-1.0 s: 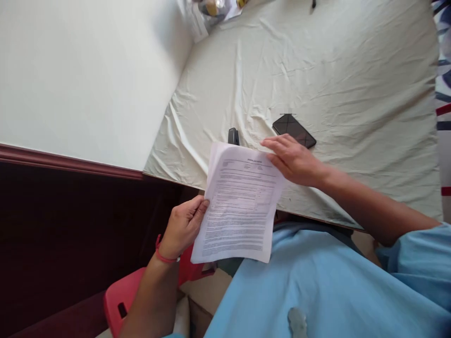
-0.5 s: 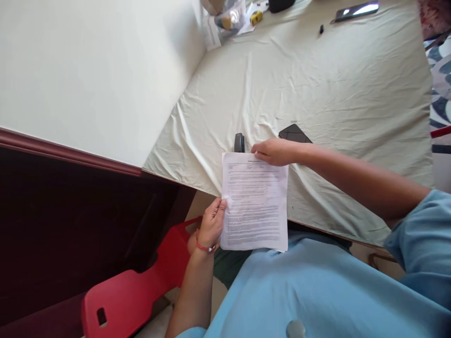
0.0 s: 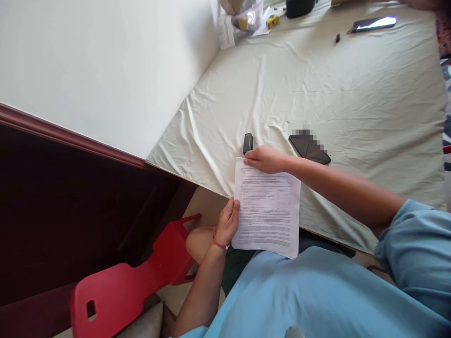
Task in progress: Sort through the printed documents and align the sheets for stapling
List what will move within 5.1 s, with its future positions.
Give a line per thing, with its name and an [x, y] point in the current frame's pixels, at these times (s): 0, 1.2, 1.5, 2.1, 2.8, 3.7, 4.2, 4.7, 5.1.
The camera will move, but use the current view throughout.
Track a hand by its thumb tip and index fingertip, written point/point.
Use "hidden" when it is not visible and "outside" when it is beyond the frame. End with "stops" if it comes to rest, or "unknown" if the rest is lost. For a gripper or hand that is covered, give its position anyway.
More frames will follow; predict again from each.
stack of printed white documents: [267, 206] [268, 206] [268, 206] [273, 207] [270, 199] [273, 196] [262, 203] [257, 201] [263, 192]
right hand: [244, 161]/[254, 168] [251, 162]/[253, 167] [245, 162]/[248, 168] [242, 170]/[240, 170] [256, 155]/[256, 159] [257, 158]/[244, 154] [289, 170]/[289, 160] [271, 184]/[269, 187] [277, 180]/[272, 181]

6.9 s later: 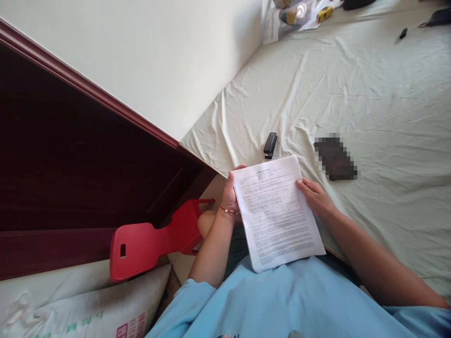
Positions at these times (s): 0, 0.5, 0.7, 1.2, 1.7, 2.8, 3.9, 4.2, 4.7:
stack of printed white documents: [278, 212] [283, 205] [279, 201] [274, 182] [275, 178] [277, 174] [278, 174] [279, 176] [277, 178]
left hand: [234, 171]/[248, 171] [253, 185]/[256, 184] [250, 181]/[252, 182] [246, 165]/[251, 168] [238, 167]/[248, 167] [248, 170]/[248, 178] stops
right hand: [295, 181]/[288, 184] [298, 178]/[294, 186] [295, 180]/[304, 191] [297, 180]/[303, 189] [301, 178]/[302, 184] [304, 176]/[304, 182] [305, 175]/[305, 180] stops

